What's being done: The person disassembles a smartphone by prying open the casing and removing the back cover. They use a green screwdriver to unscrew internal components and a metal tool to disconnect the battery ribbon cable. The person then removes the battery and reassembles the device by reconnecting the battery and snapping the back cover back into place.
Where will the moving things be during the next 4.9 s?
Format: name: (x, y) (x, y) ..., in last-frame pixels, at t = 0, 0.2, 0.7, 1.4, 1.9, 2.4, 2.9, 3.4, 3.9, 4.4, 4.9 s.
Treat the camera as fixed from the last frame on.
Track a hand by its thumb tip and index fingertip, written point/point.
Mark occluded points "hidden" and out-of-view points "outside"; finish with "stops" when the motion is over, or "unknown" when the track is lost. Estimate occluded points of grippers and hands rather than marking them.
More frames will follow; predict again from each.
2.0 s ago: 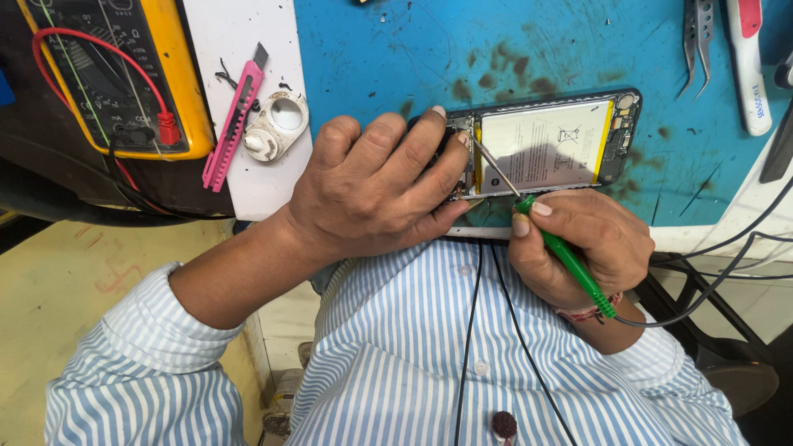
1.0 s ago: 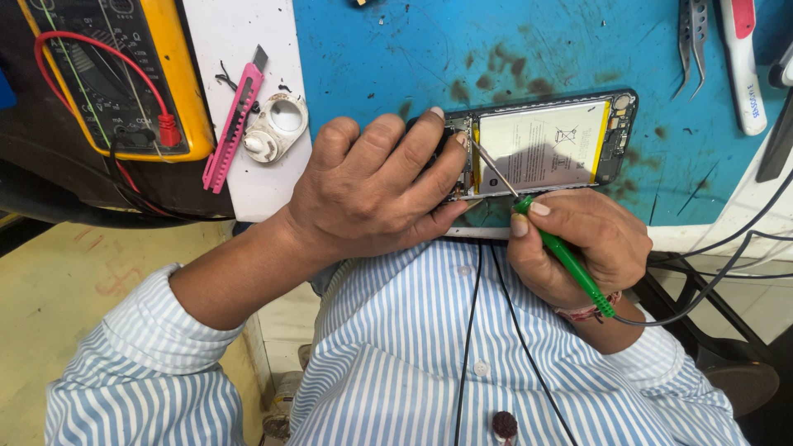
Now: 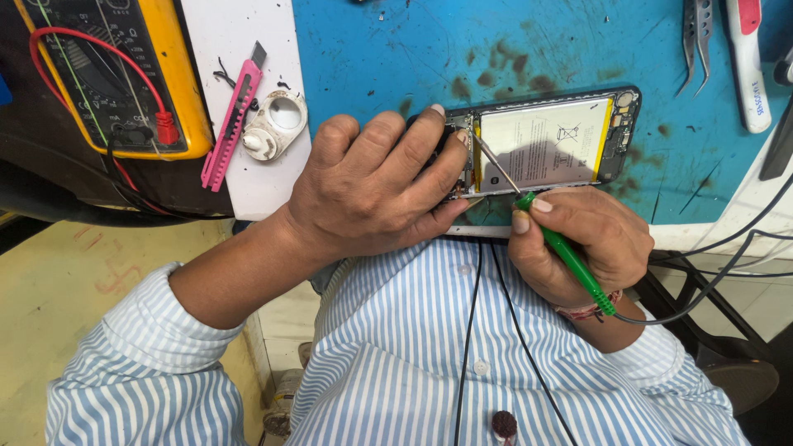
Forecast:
opened smartphone: (527, 144) (526, 143) (531, 143) (489, 145) (502, 139) (482, 147) (456, 117) stops
green-handled soldering iron: (549, 230) (548, 230) (566, 232) (607, 214) (664, 220) (683, 222) (599, 240) (589, 241) (578, 244) stops
phone motherboard: (456, 125) (455, 125) (457, 125) (462, 77) (534, 71) (552, 121) (539, 113) (532, 109) stops
left hand: (461, 197)/(448, 137) (460, 196)/(447, 136) (460, 194)/(448, 134) (417, 185)/(391, 155) (501, 206)/(474, 105) (473, 206)/(477, 115) (484, 192)/(488, 158) (467, 186)/(490, 151) (464, 186)/(483, 151) stops
right hand: (520, 206)/(541, 203) (519, 207)/(540, 203) (544, 213)/(566, 204) (518, 221)/(597, 180) (653, 263)/(688, 197) (670, 220)/(700, 199) (587, 223)/(608, 211) (569, 215)/(594, 213) (554, 219)/(585, 221) stops

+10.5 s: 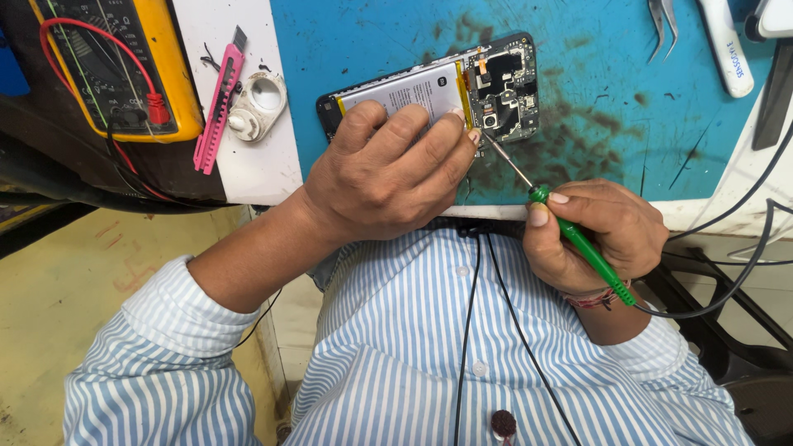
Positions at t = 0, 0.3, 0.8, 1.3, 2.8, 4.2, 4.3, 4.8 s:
opened smartphone: (432, 97) (432, 96) (432, 96) (433, 95) (432, 96) (441, 90) (454, 81) (454, 79)
phone motherboard: (504, 88) (504, 87) (505, 88) (505, 87) (505, 88) (528, 82) stops
left hand: (452, 164)/(461, 132) (452, 164)/(461, 132) (451, 164)/(463, 132) (452, 165)/(461, 132) (451, 164)/(462, 132) (468, 162)/(464, 122) (477, 155)/(474, 116) (482, 156)/(480, 113)
right hand: (537, 198)/(565, 199) (537, 197)/(565, 198) (537, 196)/(566, 197) (536, 195)/(564, 196) (538, 199)/(565, 199) outside outside outside

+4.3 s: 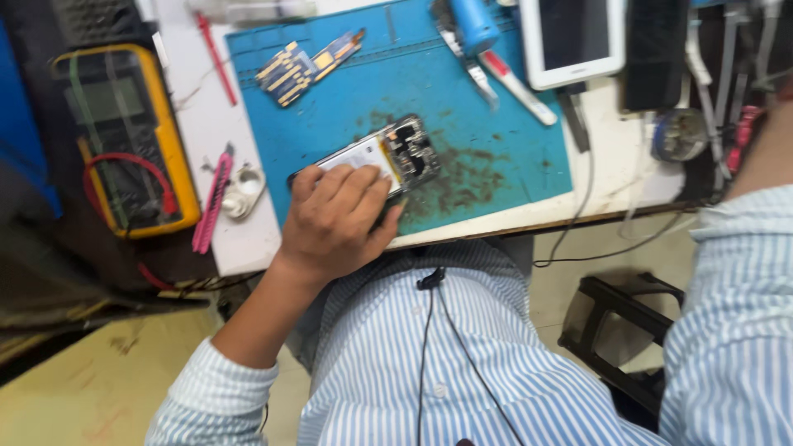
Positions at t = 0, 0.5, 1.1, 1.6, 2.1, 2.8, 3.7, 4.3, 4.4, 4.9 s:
left hand: (394, 206)/(384, 181) (397, 205)/(387, 178) (394, 208)/(384, 179) (393, 207)/(377, 160) (395, 208)/(379, 153) stops
right hand: (788, 22)/(780, 18) (672, 81)/(674, 75) (658, 94)/(667, 77) (441, 195)/(443, 167) (447, 189)/(454, 156) (438, 178)/(426, 163) (449, 182)/(410, 154) (452, 177)/(414, 153) (453, 174)/(418, 153) (447, 187)/(420, 168)

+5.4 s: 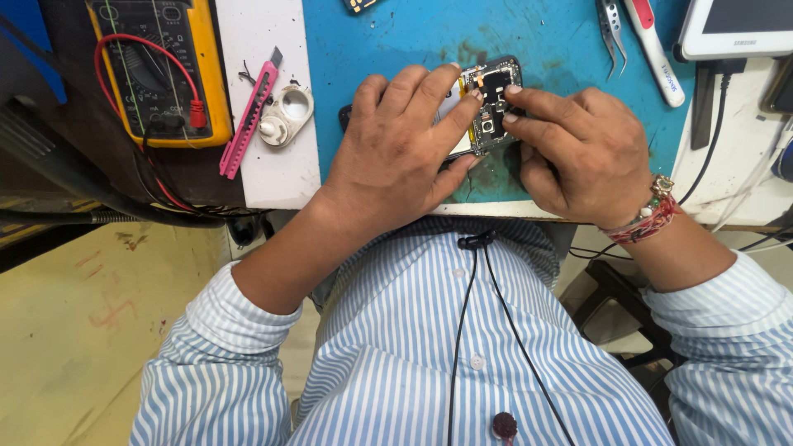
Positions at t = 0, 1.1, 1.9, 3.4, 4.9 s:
phone motherboard: (496, 102) (499, 104) (493, 103) (469, 107) (478, 99)
left hand: (471, 162)/(472, 93) (474, 160)/(463, 81) (484, 169)/(472, 56) (475, 163)/(446, 48) (493, 171)/(469, 47)
right hand: (531, 145)/(516, 118) (545, 166)/(537, 125) (516, 175)/(514, 140) (480, 160)/(516, 120) (499, 152)/(524, 123)

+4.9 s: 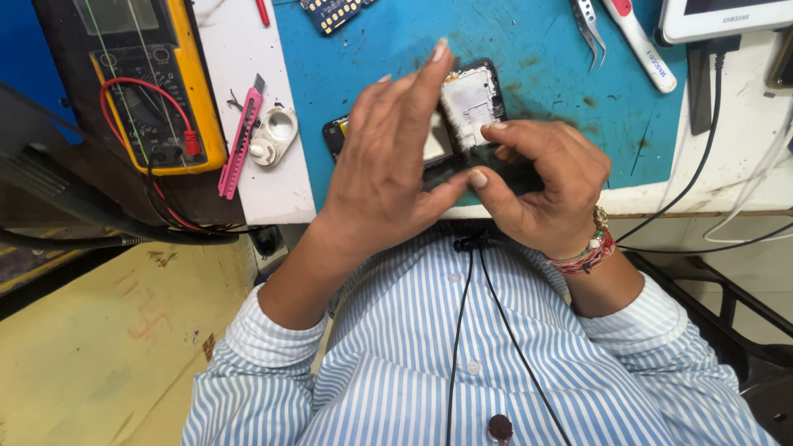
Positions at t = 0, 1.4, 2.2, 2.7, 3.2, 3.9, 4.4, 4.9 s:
phone motherboard: (442, 114) (465, 111) stops
left hand: (474, 178)/(427, 65) (451, 173)/(439, 96) (453, 172)/(433, 96) (447, 176)/(441, 105) (447, 174)/(445, 118) (448, 173)/(448, 120) (452, 170)/(463, 118) (451, 170)/(461, 123)
right hand: (476, 161)/(496, 130) (483, 129)/(480, 91) (475, 137)/(469, 87) (477, 136)/(467, 92) (476, 142)/(467, 88) (505, 127)/(481, 90) (496, 133)/(481, 87) (485, 145)/(480, 92)

